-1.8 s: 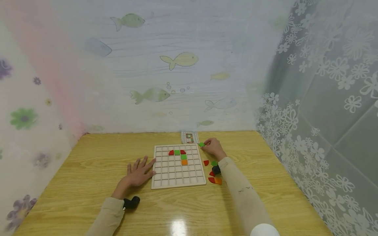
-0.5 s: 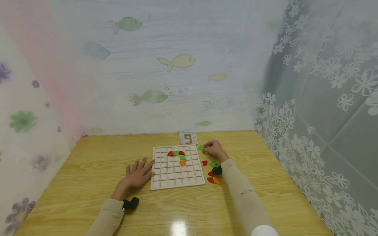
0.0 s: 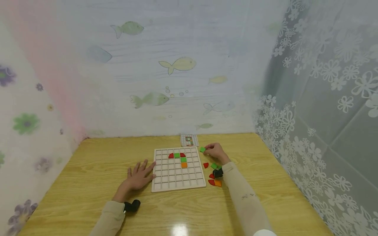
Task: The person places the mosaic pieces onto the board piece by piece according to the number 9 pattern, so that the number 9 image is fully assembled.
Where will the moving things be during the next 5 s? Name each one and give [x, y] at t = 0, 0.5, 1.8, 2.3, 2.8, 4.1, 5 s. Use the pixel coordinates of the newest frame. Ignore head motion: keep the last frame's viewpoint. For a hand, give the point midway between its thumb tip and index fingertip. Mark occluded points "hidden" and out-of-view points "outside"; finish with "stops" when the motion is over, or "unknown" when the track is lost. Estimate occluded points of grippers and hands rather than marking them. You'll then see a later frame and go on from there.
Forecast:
green square mosaic tile: [203, 149] [203, 150] [201, 149] [199, 150] [195, 155] [182, 164] [179, 163]
right hand: [203, 151] [203, 150] [201, 146] [199, 149] [195, 153] [182, 163] [179, 163]

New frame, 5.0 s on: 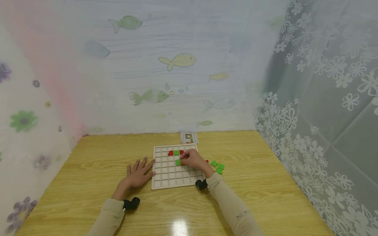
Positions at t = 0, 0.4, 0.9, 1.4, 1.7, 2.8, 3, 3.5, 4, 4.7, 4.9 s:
right hand: [178, 161] [178, 161] [178, 161] [178, 162] [178, 163] [194, 155] [199, 157] [203, 163] stops

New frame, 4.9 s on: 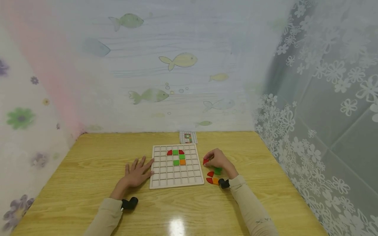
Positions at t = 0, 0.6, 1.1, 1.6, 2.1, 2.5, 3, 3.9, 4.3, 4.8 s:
red quarter-circle mosaic tile: [205, 161] [204, 160] [201, 158] [195, 159] [187, 163] [180, 166] [174, 163] [171, 162] stops
right hand: [203, 163] [202, 162] [199, 160] [194, 160] [186, 164] [180, 166] [173, 163] [171, 161] stops

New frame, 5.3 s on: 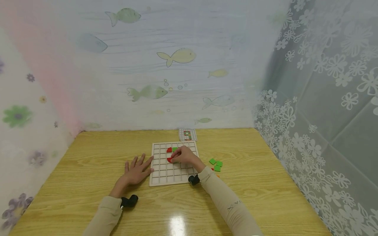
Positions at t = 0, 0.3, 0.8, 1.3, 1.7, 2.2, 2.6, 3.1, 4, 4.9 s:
right hand: [170, 159] [170, 159] [170, 159] [173, 152] [179, 148] [196, 150] [209, 158] [210, 160] stops

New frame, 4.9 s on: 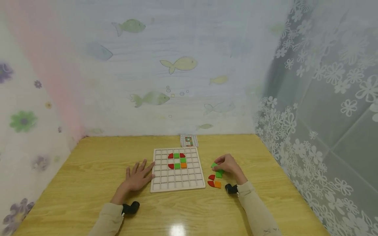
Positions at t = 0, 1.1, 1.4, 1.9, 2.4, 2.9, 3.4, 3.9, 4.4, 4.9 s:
green square mosaic tile: [214, 165] [214, 165] [212, 164] [204, 163] [195, 167] [182, 161] [173, 158] [170, 157] stops
right hand: [212, 166] [213, 167] [211, 165] [203, 163] [193, 166] [182, 161] [172, 157] [169, 153] [169, 154] [170, 157]

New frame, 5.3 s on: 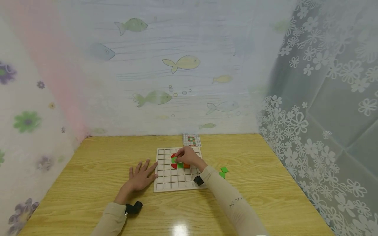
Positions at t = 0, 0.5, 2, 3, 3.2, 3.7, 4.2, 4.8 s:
right hand: [173, 160] [173, 160] [190, 156] [217, 172] [219, 173] [218, 169] [219, 172] [220, 173]

